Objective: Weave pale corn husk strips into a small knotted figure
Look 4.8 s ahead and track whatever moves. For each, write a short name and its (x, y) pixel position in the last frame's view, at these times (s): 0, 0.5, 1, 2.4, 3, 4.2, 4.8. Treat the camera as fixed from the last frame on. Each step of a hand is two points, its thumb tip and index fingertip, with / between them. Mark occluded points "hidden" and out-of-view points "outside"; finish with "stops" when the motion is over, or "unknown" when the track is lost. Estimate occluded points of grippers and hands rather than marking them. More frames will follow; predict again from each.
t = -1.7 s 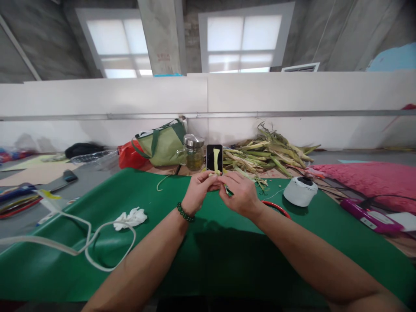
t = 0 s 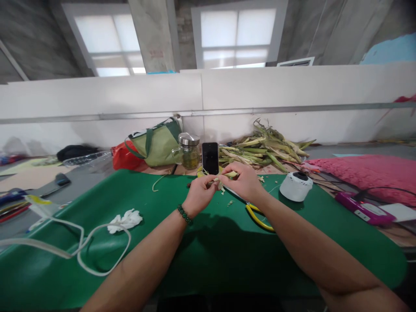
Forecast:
pale corn husk strip figure: (220, 180) (218, 180) (211, 175) (210, 178) (214, 176) (212, 172) (209, 172)
left hand: (219, 181)/(223, 187) (218, 178)/(221, 183) (217, 175)/(217, 176) (217, 175)/(208, 175) (219, 177)/(212, 177) (218, 174)/(211, 173) (213, 171)/(205, 172)
right hand: (222, 175)/(222, 177) (219, 177)/(216, 180) (215, 183)/(212, 184) (213, 182)/(215, 184) (216, 175)/(214, 177) (214, 178)/(214, 183) (215, 179)/(209, 179)

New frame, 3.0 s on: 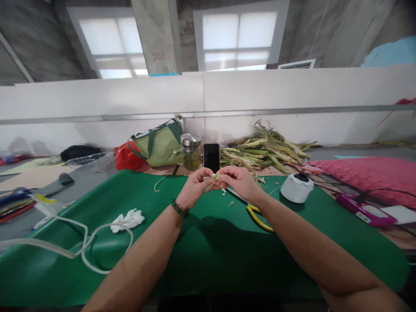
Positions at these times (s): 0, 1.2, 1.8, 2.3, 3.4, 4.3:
left hand: (220, 178)/(213, 177) (219, 175)/(212, 173) (214, 172)/(207, 172) (215, 175)/(209, 173) (221, 179)/(215, 179) (221, 182)/(219, 181)
right hand: (217, 175)/(216, 178) (216, 179)/(215, 184) (217, 180)/(210, 180) (217, 177)/(213, 180) (222, 176)/(217, 168) (219, 179)/(218, 165)

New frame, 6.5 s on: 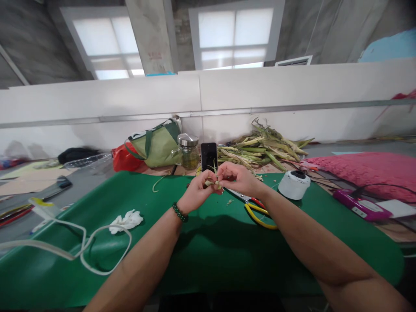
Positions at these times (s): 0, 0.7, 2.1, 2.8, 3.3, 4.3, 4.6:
pale corn husk strip figure: (216, 183) (217, 187) (214, 177) (218, 175) (212, 183) stops
left hand: (224, 185)/(215, 183) (224, 189)/(218, 186) (217, 179)/(212, 180) (214, 185)/(217, 189) (215, 188)/(216, 186) (211, 189)/(212, 187) (212, 192)/(214, 188)
right hand: (218, 184)/(219, 179) (218, 189)/(222, 185) (222, 179)/(217, 188) (220, 181)/(219, 184) (216, 182)/(220, 187) (213, 187)/(217, 188) (216, 188)/(225, 192)

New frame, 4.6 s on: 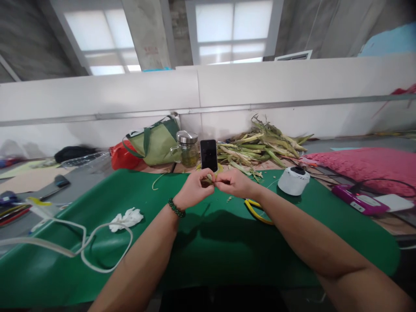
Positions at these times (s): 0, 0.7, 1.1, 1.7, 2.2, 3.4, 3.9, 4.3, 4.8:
pale corn husk strip figure: (212, 180) (210, 172) (213, 175) (212, 174) (215, 173) (211, 182) stops
left hand: (212, 189)/(214, 185) (218, 175)/(215, 181) (221, 183)/(216, 187) (215, 175)/(213, 186) (220, 175)/(218, 187) (212, 181)/(208, 192) (212, 178)/(211, 195) (217, 178)/(211, 193) (210, 185)/(207, 189)
right hand: (216, 185)/(225, 189) (214, 181)/(219, 187) (218, 184)/(225, 189) (212, 184)/(222, 190) (216, 182)/(221, 189) (210, 191)/(216, 197) (210, 184)/(216, 192) (209, 182)/(217, 192) (211, 186)/(220, 194)

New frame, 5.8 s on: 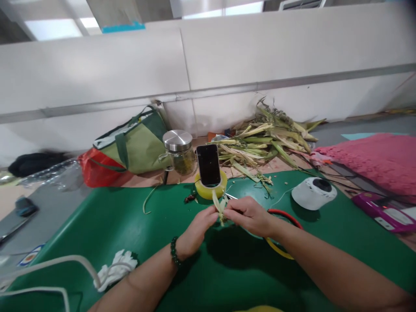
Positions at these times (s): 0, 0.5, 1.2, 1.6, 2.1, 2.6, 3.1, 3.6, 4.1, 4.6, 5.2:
pale corn husk strip figure: (220, 209) (218, 218) (216, 211) (213, 212) (215, 224) (216, 240) (213, 239) (212, 239) (211, 228) (211, 242) (217, 227)
left hand: (220, 210)/(231, 211) (220, 222)/(220, 234) (225, 214)/(223, 222) (218, 213)/(220, 220) (227, 225)/(218, 229) (220, 235)/(220, 241) (221, 229)/(221, 235) (220, 237)/(216, 251) (219, 221)/(216, 235) (223, 239)/(213, 252) (217, 222)/(229, 229)
right hand: (222, 212)/(234, 223) (221, 222)/(224, 232) (226, 219)/(233, 229) (225, 219)/(231, 227) (226, 231)/(235, 239) (228, 231)/(237, 242) (217, 225)/(226, 233) (220, 249)/(237, 251) (218, 227)/(229, 238) (225, 248)/(247, 253) (228, 217)/(229, 218)

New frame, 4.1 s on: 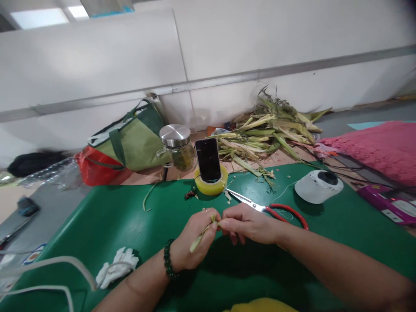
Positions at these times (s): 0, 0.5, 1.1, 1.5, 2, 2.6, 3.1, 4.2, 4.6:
pale corn husk strip figure: (211, 226) (211, 242) (217, 225) (216, 211) (217, 209) (219, 230) (214, 218) stops
left hand: (219, 219)/(217, 233) (223, 239)/(214, 251) (217, 221)/(229, 227) (216, 205)/(219, 212) (216, 204)/(216, 212) (226, 228)/(211, 245) (218, 214)/(208, 233) (217, 208)/(205, 226) (213, 207)/(204, 226)
right hand: (218, 225)/(230, 236) (225, 248)/(248, 252) (229, 214)/(229, 216) (221, 207)/(228, 205) (221, 205)/(225, 213) (231, 224)/(232, 228) (229, 216)/(227, 214) (224, 230)/(238, 233) (226, 228)/(241, 231)

